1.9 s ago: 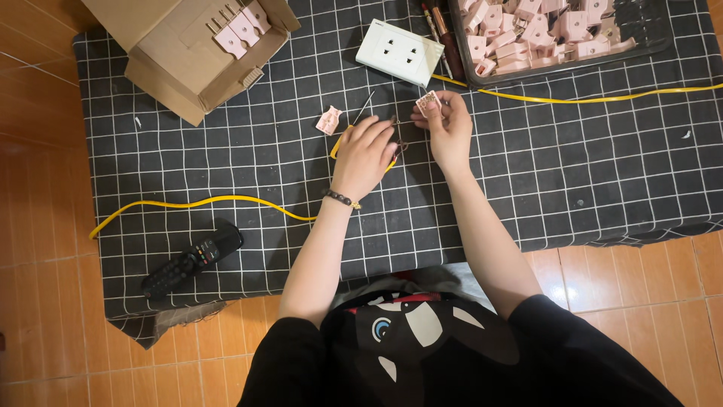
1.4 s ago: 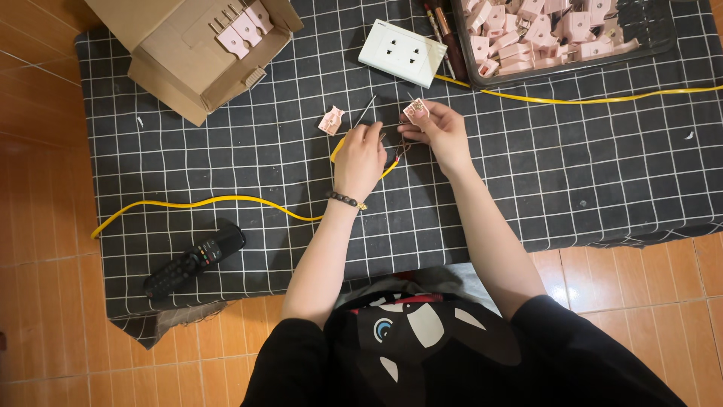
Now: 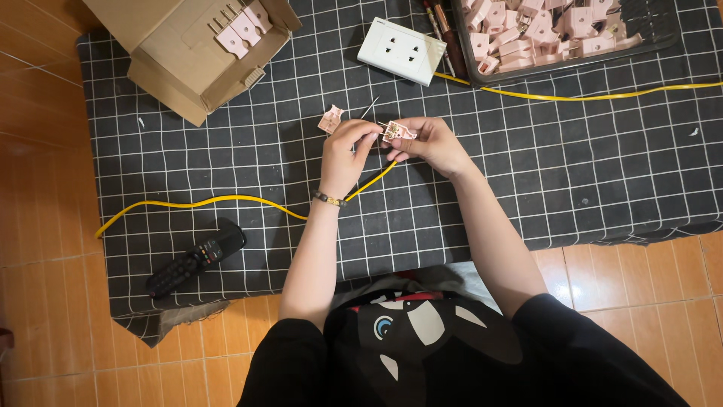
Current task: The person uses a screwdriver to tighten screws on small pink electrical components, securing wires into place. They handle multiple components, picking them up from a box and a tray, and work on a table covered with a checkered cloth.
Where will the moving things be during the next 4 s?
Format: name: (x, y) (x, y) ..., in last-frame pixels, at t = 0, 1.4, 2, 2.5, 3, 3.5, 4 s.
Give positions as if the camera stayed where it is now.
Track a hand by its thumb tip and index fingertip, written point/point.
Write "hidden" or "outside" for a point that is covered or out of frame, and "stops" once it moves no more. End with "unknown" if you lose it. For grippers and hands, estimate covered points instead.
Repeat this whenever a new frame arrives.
pink plug body with metal prongs: (398, 132) (417, 109) (415, 108) (417, 106) (417, 105) (415, 107) (410, 112)
yellow-handled screwdriver: (359, 121) (359, 121) (350, 133) (358, 135) (357, 119) (367, 133) (360, 131)
left hand: (375, 129)/(384, 127) (362, 130)/(361, 116) (352, 143)/(350, 127) (371, 153)/(358, 127) (358, 125)/(352, 114) (372, 135)/(369, 127) (362, 133)/(362, 125)
right hand: (387, 143)/(381, 126) (408, 105)/(405, 98) (407, 109)/(404, 100) (406, 105)/(405, 94) (408, 103)/(409, 91) (406, 104)/(408, 91) (403, 113)/(404, 98)

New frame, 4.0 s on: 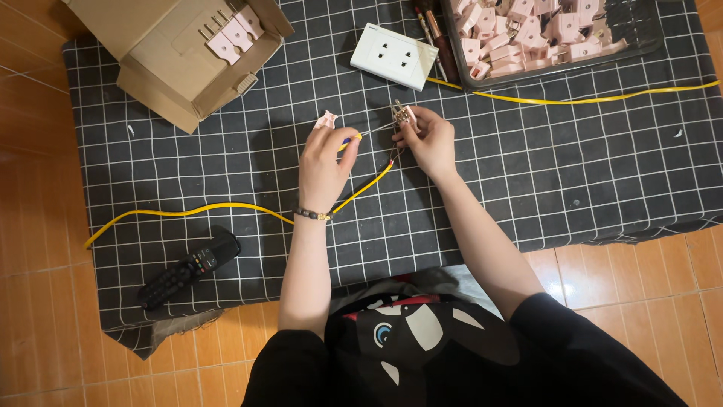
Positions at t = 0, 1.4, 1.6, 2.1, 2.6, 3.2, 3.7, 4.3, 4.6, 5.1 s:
yellow-handled screwdriver: (357, 138) (358, 143) (361, 137) (357, 138) (358, 141) (355, 147) (345, 129) (358, 133) stops
left hand: (358, 138)/(357, 130) (348, 137)/(333, 114) (360, 138)/(353, 109) (354, 140)/(355, 111) (352, 141)/(356, 108) (351, 142)/(352, 109) (334, 129)/(337, 104) (369, 147)/(392, 123) (379, 145)/(384, 138) (354, 132)/(360, 131)
right hand: (397, 118)/(399, 103) (396, 123)/(396, 107) (397, 122)/(397, 107) (397, 123)/(397, 107) (396, 123)/(396, 106) (397, 124)/(397, 108) (403, 114)/(403, 101) (407, 110)/(410, 97) (408, 108)/(410, 97) (396, 122)/(392, 109)

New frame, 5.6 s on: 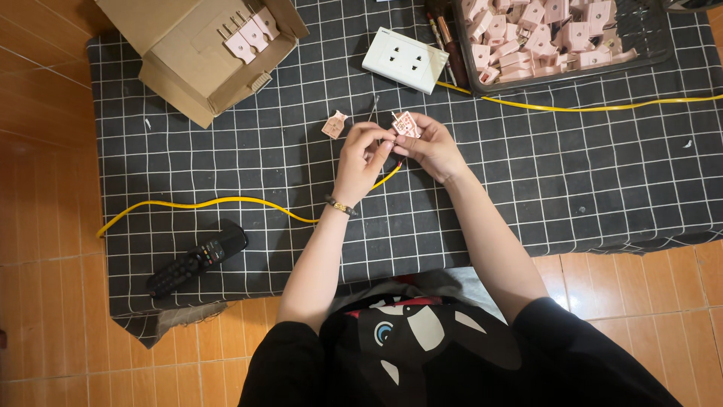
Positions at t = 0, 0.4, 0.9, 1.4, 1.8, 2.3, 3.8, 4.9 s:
pink plug body with metal prongs: (407, 125) (404, 125) (389, 147) (387, 155) (393, 147) (413, 119) (399, 137) (394, 133)
pink plug cover: (334, 124) (334, 124) (334, 124) (334, 124) (334, 124) (337, 124) (392, 137) (392, 131)
left hand: (390, 138)/(394, 133) (382, 139)/(385, 135) (373, 139)/(382, 137) (376, 142)/(384, 143) (381, 137)/(372, 120) (340, 129)/(338, 117) (396, 154)/(398, 136) (394, 148)/(394, 132)
right hand: (393, 134)/(392, 113) (391, 133)/(390, 112) (381, 154)/(372, 140) (378, 152)/(369, 148) (381, 140)/(373, 137) (402, 116)/(398, 109) (400, 124)/(380, 118) (390, 138)/(380, 126)

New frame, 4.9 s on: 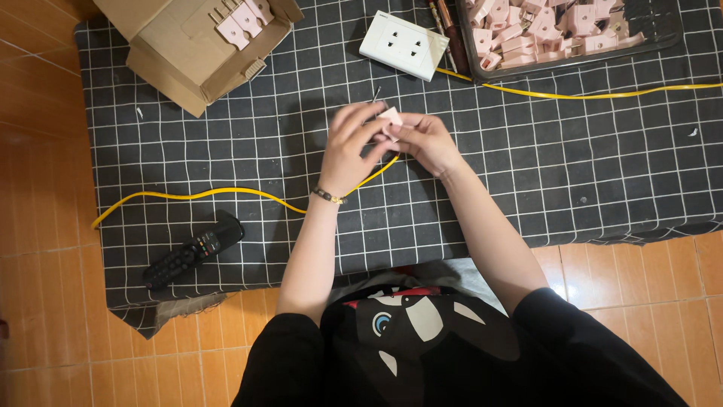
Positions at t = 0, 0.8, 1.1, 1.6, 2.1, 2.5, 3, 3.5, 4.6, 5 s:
pink plug body with metal prongs: (392, 122) (401, 109) (387, 118) (379, 124) (414, 96) (432, 90) (421, 95) (403, 107) (397, 111) (412, 97)
pink plug cover: (390, 120) (401, 109) (387, 118) (379, 123) (413, 96) (430, 90) (420, 95) (402, 107) (397, 111) (412, 97)
yellow-handled screwdriver: (373, 104) (373, 104) (373, 104) (373, 104) (373, 104) (373, 104) (373, 104) (373, 104) (373, 104) (332, 104)
left hand: (392, 138)/(391, 121) (345, 115)/(345, 112) (378, 130)/(381, 125) (384, 125)/(369, 109) (370, 121)/(361, 99) (347, 122)/(344, 100) (396, 133)/(400, 114) (385, 127)/(383, 125) (357, 133)/(350, 111) (330, 113)/(330, 104)
right hand: (387, 127)/(378, 115) (399, 108)/(392, 103) (381, 126)/(381, 113) (369, 138)/(374, 119) (405, 101)/(407, 93) (426, 87)/(424, 87) (415, 92)/(413, 93) (397, 108)/(398, 101) (390, 114)/(388, 111) (398, 104)/(403, 93)

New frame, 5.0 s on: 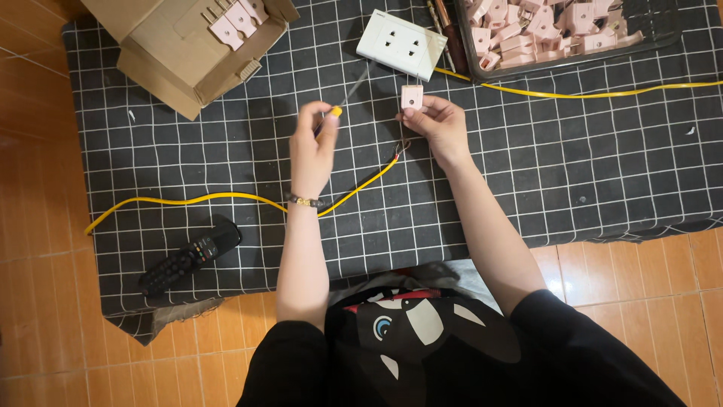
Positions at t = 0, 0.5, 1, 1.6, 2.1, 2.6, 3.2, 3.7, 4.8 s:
yellow-handled screwdriver: (337, 111) (364, 132) (363, 131) stops
left hand: (329, 114)/(328, 105) (369, 137)/(367, 124) (367, 133)/(365, 125) (360, 133)/(363, 114) (356, 128)/(348, 95) (352, 126)/(353, 106) (357, 127)/(353, 98) (352, 123)/(344, 94) (362, 128)/(344, 89)
right hand: (398, 104)/(403, 93) (402, 101)/(408, 97) (396, 107)/(409, 100) stops

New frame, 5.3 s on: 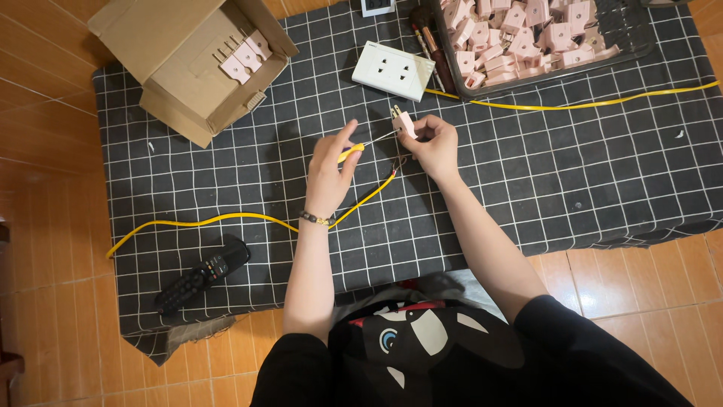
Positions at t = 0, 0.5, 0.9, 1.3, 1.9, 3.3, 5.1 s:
pink plug body with metal prongs: (404, 124) (403, 126) (404, 126) (404, 122) (369, 144) (222, 77) (222, 77)
pink plug cover: (403, 124) (402, 126) (403, 126) (403, 122) (369, 144) (222, 77) (222, 77)
left hand: (359, 149)/(355, 118) (354, 140)/(342, 107) (352, 144)/(348, 111) (352, 145)/(360, 120) (366, 147)/(359, 127) (353, 155)/(346, 133) (349, 160)/(363, 163)
right hand: (395, 131)/(405, 124) (392, 129)/(401, 123) (394, 129)/(404, 121) (393, 126)/(403, 118) (372, 155)/(370, 127) (424, 104)/(420, 111) unknown

